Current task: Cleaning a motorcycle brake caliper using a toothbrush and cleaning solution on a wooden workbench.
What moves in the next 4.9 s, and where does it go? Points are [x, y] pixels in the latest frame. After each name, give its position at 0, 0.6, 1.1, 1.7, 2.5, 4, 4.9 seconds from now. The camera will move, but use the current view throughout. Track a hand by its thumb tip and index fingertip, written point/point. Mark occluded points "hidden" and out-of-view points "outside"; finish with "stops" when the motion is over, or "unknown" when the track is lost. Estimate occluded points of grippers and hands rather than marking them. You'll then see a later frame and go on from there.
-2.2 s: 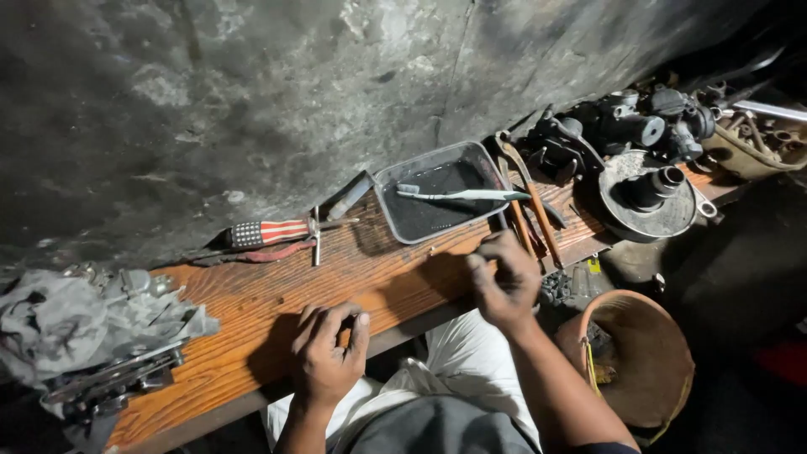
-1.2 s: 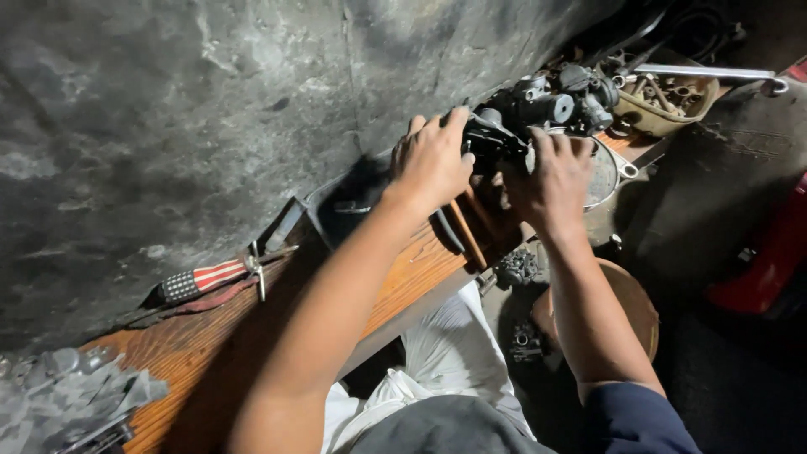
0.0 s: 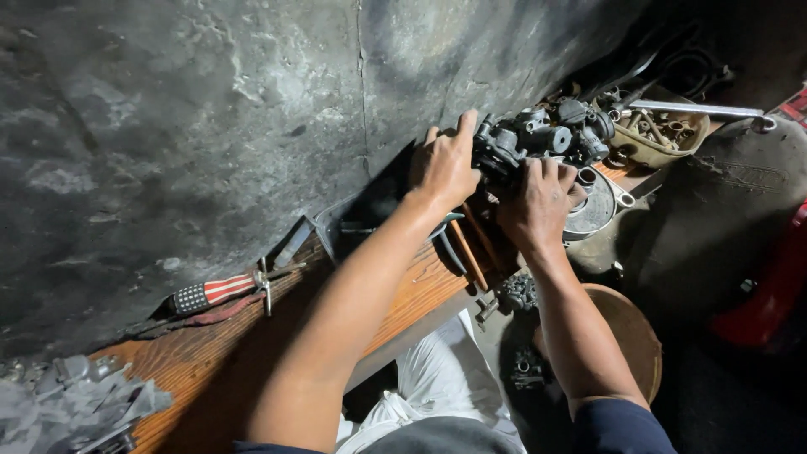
black motorcycle brake caliper: [497, 154] [356, 217] [237, 350] [243, 361] [248, 356] [243, 370] [231, 359]
left hand: [470, 169]/[470, 122] [338, 255]/[310, 186] [240, 382]/[191, 356] [244, 388]/[203, 362] [250, 385]/[214, 368] [231, 404]/[196, 379] [234, 387]/[197, 381]
right hand: [501, 201]/[524, 171] [384, 249]/[393, 219] [281, 379]/[259, 345] [270, 397]/[274, 354] [288, 363]/[288, 345] [292, 385]/[292, 375] [284, 354]/[285, 343]

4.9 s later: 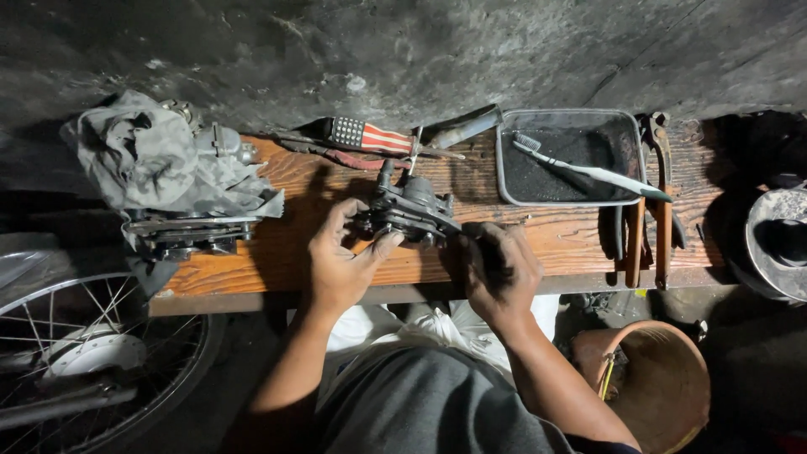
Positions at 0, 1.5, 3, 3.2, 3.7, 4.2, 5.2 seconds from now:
black motorcycle brake caliper: [411, 209] [413, 218] [448, 244] stops
left hand: [396, 236]/[368, 208] [384, 248]/[369, 211] [463, 287]/[445, 280] [457, 292]/[442, 287] [446, 288]/[442, 280] stops
right hand: [463, 238]/[472, 229] [457, 238]/[472, 219] [497, 256]/[506, 247] [493, 282]/[506, 273] [472, 287]/[487, 283] [475, 279]/[482, 283] [472, 285]/[491, 274]

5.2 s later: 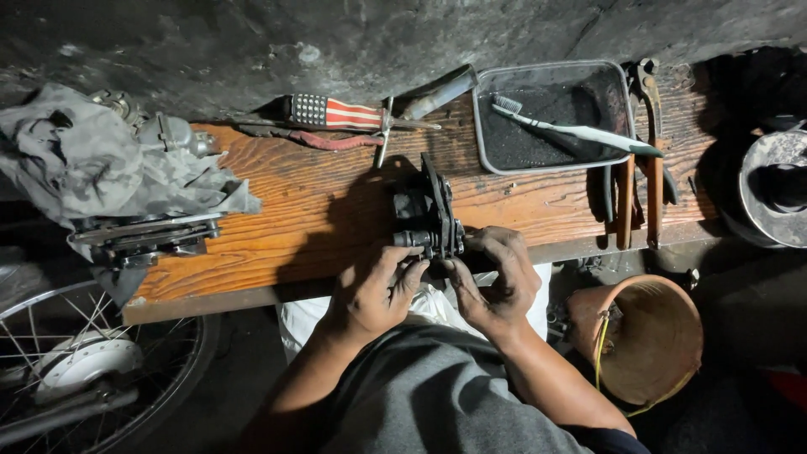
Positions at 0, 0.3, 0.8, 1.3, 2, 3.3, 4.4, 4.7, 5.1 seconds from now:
black motorcycle brake caliper: [426, 213] [427, 213] [427, 214] [423, 208] [411, 193] [400, 191] stops
dark brake pad retaining pin: [421, 257] [420, 258] [414, 258] [406, 255] hidden [431, 261] [480, 195] stops
left hand: [423, 261]/[417, 251] [423, 261]/[417, 251] [410, 263]/[406, 255] [401, 261]/[398, 258] [376, 259]/[372, 255] [418, 257]/[420, 253] [401, 251]/[389, 238] [406, 237]/[384, 211] [429, 243]/[388, 200]
right hand: [450, 258]/[469, 244] [455, 255]/[470, 241] [459, 249]/[470, 235] [454, 248]/[463, 240] [439, 232]/[447, 226] [447, 258]/[449, 254] [495, 214]/[500, 208] [486, 221]/[491, 212] [481, 225]/[488, 216]

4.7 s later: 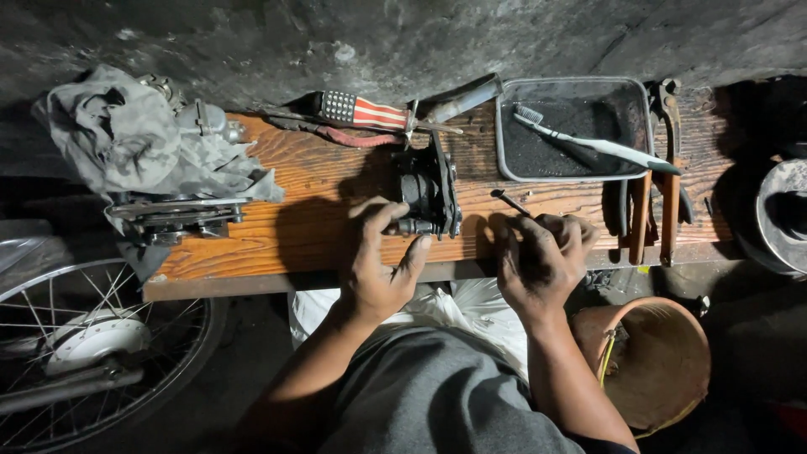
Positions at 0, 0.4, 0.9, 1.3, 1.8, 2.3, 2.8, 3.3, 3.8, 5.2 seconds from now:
grey brake pad: hidden hidden hidden hidden hidden hidden hidden hidden [482, 200] [497, 207]
left hand: [431, 237]/[412, 210] [453, 244]/[416, 199] [442, 225]/[410, 172] [415, 220]/[406, 157] [411, 199]/[399, 150] [379, 222]/[352, 165] [381, 235]/[380, 230] [391, 235]/[389, 227] [471, 203]/[467, 194] [436, 206]/[432, 190]
right hand: [509, 227]/[515, 218] [504, 231]/[512, 222] [500, 229]/[507, 222] [478, 204]/[477, 180] [469, 201]/[472, 186] [484, 203]/[488, 191] [470, 215]/[476, 208] [467, 216]/[473, 208] [483, 209]/[513, 173] [515, 197]/[535, 174]

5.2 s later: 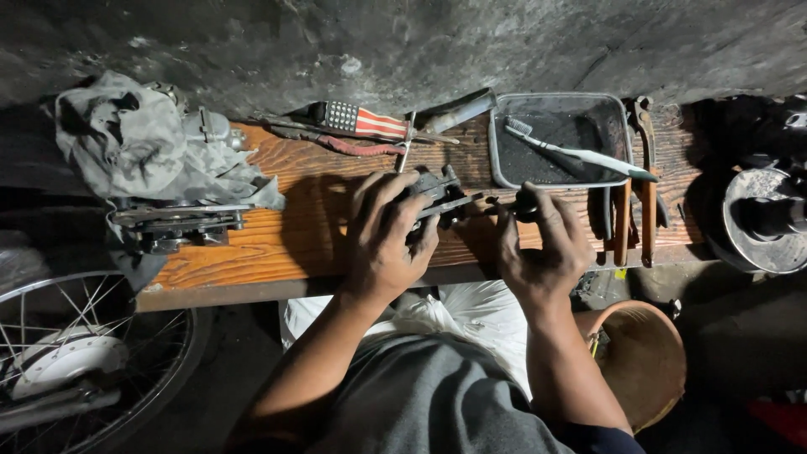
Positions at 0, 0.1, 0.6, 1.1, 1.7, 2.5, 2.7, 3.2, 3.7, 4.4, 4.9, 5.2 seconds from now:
black motorcycle brake caliper: [434, 198] [436, 196] [435, 196] [443, 197] [440, 198] [418, 203] stops
grey brake pad: [503, 208] [503, 208] [516, 217] [573, 214] [548, 204] [546, 198] stops
grey brake pad: hidden hidden hidden hidden hidden hidden hidden [428, 227] [442, 231] [553, 214] [544, 205] [545, 211]
left hand: [438, 211]/[435, 196] [437, 210]/[434, 197] [440, 211]/[434, 200] [444, 214]/[436, 199] [442, 216]/[434, 202] [408, 247]/[386, 222] [390, 246]/[385, 233] [389, 240]/[390, 236] [398, 242]/[400, 239] [403, 249]/[397, 236] [415, 249]/[411, 228] [416, 247]/[409, 226]
right hand: [510, 203]/[528, 181] [506, 204]/[526, 184] [531, 200]/[551, 181] [583, 218]/[597, 210] [570, 217]/[566, 231] [503, 232]/[501, 227] [478, 232]/[477, 224] [438, 225]/[434, 218] [445, 225]/[447, 210] [560, 212]/[579, 213] [554, 209]/[558, 209] [530, 233]/[537, 223]

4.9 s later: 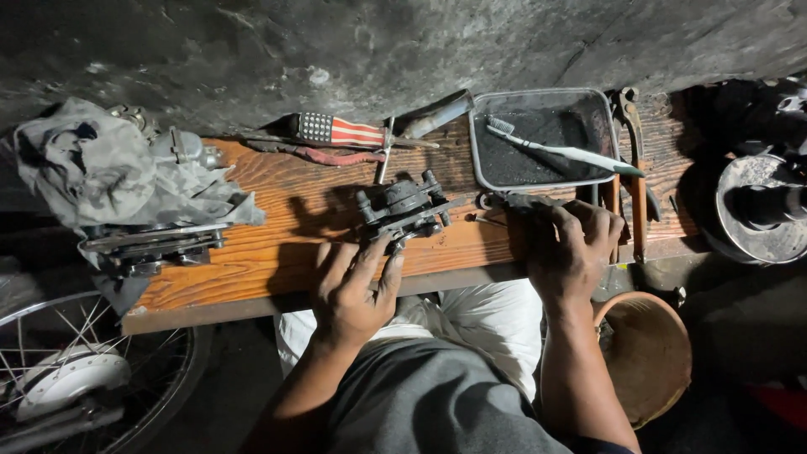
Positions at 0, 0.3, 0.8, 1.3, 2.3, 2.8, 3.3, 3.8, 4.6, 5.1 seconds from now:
small metal pad spring clip: hidden hidden hidden hidden hidden hidden [560, 220] [572, 197] stops
left hand: [399, 257]/[394, 235] [399, 254]/[392, 233] [394, 259]/[387, 238] [401, 262]/[392, 234] [409, 270]/[408, 247] [405, 265]/[407, 240] [411, 267]/[414, 249] [414, 268]/[418, 250] [413, 267]/[417, 253] [363, 261]/[364, 246]
right hand: [541, 207]/[545, 207] [518, 233]/[524, 222] [439, 265]/[443, 223] [427, 263]/[435, 220] [420, 250]/[432, 225] [435, 239]/[434, 233] [565, 221]/[568, 222] [585, 206]/[582, 209] [581, 228]/[577, 211] [534, 232]/[530, 223]

